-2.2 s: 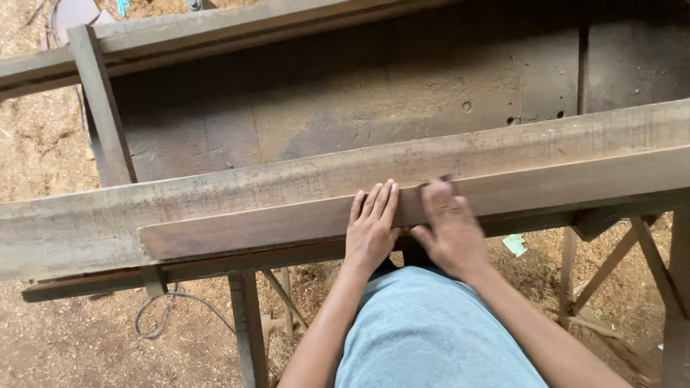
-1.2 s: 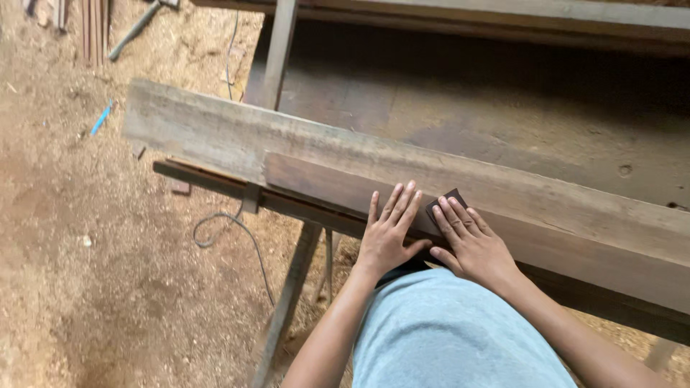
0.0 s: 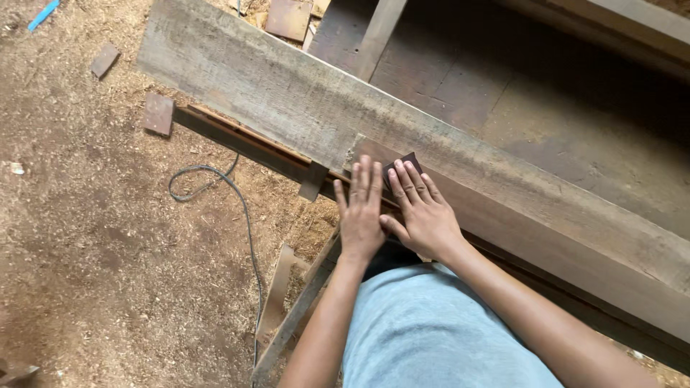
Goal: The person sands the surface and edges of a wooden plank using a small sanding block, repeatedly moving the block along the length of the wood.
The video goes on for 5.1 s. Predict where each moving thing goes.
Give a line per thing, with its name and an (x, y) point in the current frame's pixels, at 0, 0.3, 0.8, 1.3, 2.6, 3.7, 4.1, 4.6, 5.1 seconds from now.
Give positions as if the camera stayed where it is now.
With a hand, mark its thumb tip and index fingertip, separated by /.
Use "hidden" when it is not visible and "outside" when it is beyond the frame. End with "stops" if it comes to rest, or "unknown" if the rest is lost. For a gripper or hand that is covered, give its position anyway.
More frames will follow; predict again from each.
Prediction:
long narrow wooden plank: (582, 280) (582, 280) (582, 280) (582, 280) (620, 265) (605, 258) (602, 256) (600, 255) (606, 257)
small dark sanding block: (404, 174) (389, 169) (383, 167) (405, 184) (464, 176) (382, 135) (393, 140) (402, 144) (421, 156)
left hand: (378, 201)/(375, 161) (378, 200)/(359, 160) (347, 192)/(358, 159) (363, 182)/(353, 152) (408, 176)/(407, 139) (372, 155)/(375, 101) (384, 143)/(376, 94) (379, 155)/(390, 109) (389, 145)/(390, 103)
right hand: (387, 223)/(405, 169) (363, 211)/(376, 157) (359, 208)/(368, 158) (367, 226)/(386, 167) (448, 193)/(456, 156) (357, 163)/(378, 123) (355, 171)/(390, 116) (376, 160)/(399, 115) (389, 173)/(407, 125)

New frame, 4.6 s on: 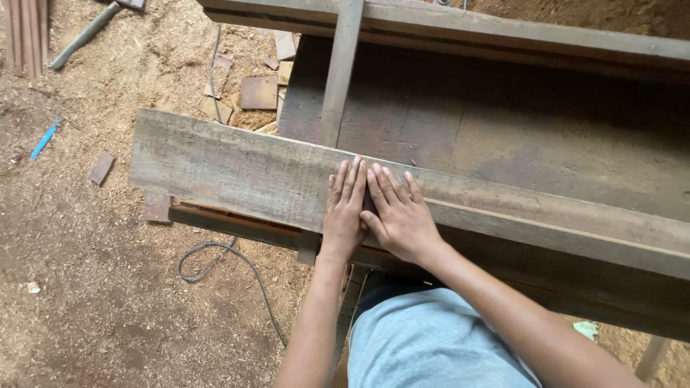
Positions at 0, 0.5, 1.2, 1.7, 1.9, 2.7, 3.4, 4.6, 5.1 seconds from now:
long narrow wooden plank: (604, 248) (615, 253) (653, 262) (663, 263) (677, 263) outside outside outside outside
small dark sanding block: (381, 193) (401, 199) (451, 212) (455, 207) (468, 217) (525, 230) (578, 237) (655, 250) outside
left hand: (364, 205)/(362, 163) (369, 196)/(360, 160) (403, 195)/(398, 167) (434, 209)/(429, 181) (446, 216)/(436, 186) (489, 220)/(481, 200) (524, 221)/(515, 215) (594, 242)/(584, 230) (640, 239)/(615, 234)
right hand: (360, 214)/(371, 168) (376, 221)/(381, 174) (421, 227)/(429, 180) (428, 235)/(449, 182) (435, 241)/(457, 188) (483, 262)/(510, 204) (541, 253)/(565, 210) (647, 247)/(657, 216) outside

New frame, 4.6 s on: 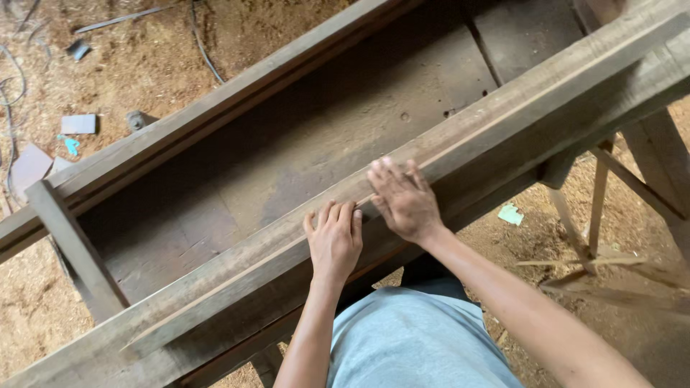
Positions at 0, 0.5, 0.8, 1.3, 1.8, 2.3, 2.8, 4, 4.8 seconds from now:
long narrow wooden plank: (420, 178) (435, 171) (435, 168) (422, 178) (413, 185) (435, 172) (424, 162) (409, 189) (419, 201)
small dark sanding block: (392, 185) (450, 155) (435, 157) (444, 163) (448, 158) (509, 105) (528, 91) (590, 73) (626, 71)
left hand: (358, 211)/(352, 204) (382, 183)/(375, 188) (376, 182)/(369, 186) (394, 176)/(386, 180) (439, 164)/(427, 159) (466, 132)/(453, 143) (435, 125)/(436, 147) (448, 142)/(442, 156) (516, 162)/(504, 140)
right hand: (382, 190)/(376, 161) (430, 169)/(424, 135) (422, 179)/(413, 144) (441, 190)/(422, 148) (450, 180)/(426, 144) (488, 126)/(477, 95) (509, 98)/(500, 82) (580, 78)/(563, 64) (614, 69)/(596, 64)

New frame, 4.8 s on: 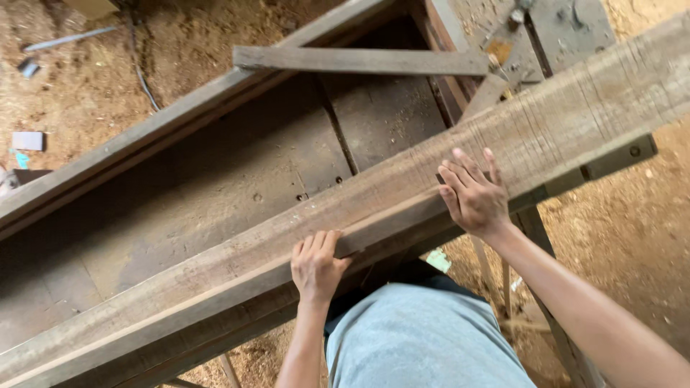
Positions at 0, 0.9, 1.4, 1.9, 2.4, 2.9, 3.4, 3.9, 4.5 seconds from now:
long narrow wooden plank: (221, 303) (220, 299) (224, 289) (239, 285) (231, 292) (247, 280) (254, 277) (262, 276) (271, 267)
small dark sanding block: (458, 181) (456, 190) (440, 194) (463, 176) (441, 197) (435, 195) (436, 195) (438, 193) (413, 210)
left hand: (353, 256)/(338, 236) (354, 255)/(338, 234) (356, 249)/(333, 235) (360, 248)/(336, 235) (368, 248)/(344, 226) (402, 231)/(404, 190) (405, 219)/(408, 192) (401, 221)/(402, 197) (388, 228)/(387, 205)
right hand: (440, 182)/(440, 165) (437, 205)/(440, 174) (430, 209)/(434, 169) (419, 205)/(434, 171) (413, 212)/(432, 173) (417, 195)/(419, 160) (423, 195)/(424, 160) (427, 196)/(424, 161) (399, 211)/(406, 175)

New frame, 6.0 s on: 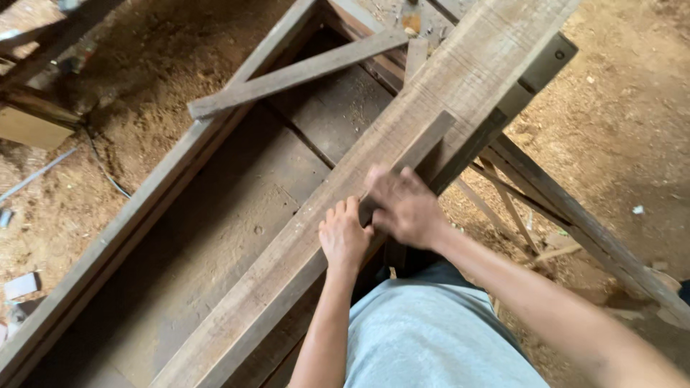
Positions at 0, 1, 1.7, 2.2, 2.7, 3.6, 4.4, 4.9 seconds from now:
long narrow wooden plank: (286, 302) (315, 254) (290, 289) (276, 315) (269, 318) (268, 316) (244, 340) (252, 333)
small dark sanding block: (383, 194) (355, 198) (317, 241) (304, 274) (277, 297) (270, 305) (245, 325) (228, 360)
left hand: (370, 228)/(355, 201) (341, 221)/(324, 203) (320, 265)/(283, 246) (304, 315)/(263, 282) (277, 321)/(243, 296) (271, 335)/(228, 321) (257, 374)/(203, 357) outside/(187, 370)
right hand: (371, 215)/(369, 170) (360, 230)/(338, 190) (331, 272)/(303, 237) (316, 326)/(273, 276) (306, 339)/(258, 295) (298, 344)/(244, 309) (278, 356)/(222, 329) (248, 387)/(193, 360)

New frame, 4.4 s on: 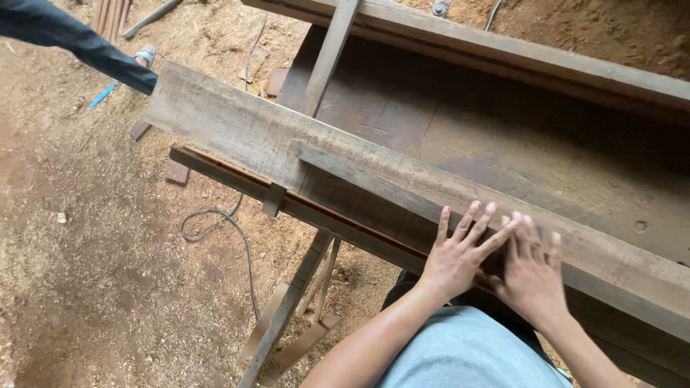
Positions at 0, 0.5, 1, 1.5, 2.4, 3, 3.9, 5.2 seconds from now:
long narrow wooden plank: (550, 265) (553, 269) (559, 275) (545, 268) (552, 271) (547, 279) (538, 267) (544, 274)
small dark sanding block: (524, 244) (496, 243) (469, 232) (469, 236) (419, 215) (431, 231) (386, 203) (371, 191)
left hand: (484, 274)/(513, 225) (457, 262)/(478, 207) (436, 248)/(449, 194) (424, 242)/(443, 196) (386, 215)/(393, 189) (373, 231)/(391, 196) (346, 186)/(358, 164) (349, 179)/(358, 169)
right hand: (490, 283)/(511, 221) (467, 269)/(482, 206) (451, 268)/(467, 209) (438, 261)/(455, 208) (387, 242)/(417, 188) (392, 250)/(418, 204) (352, 236)/(366, 184) (343, 223)/(367, 184)

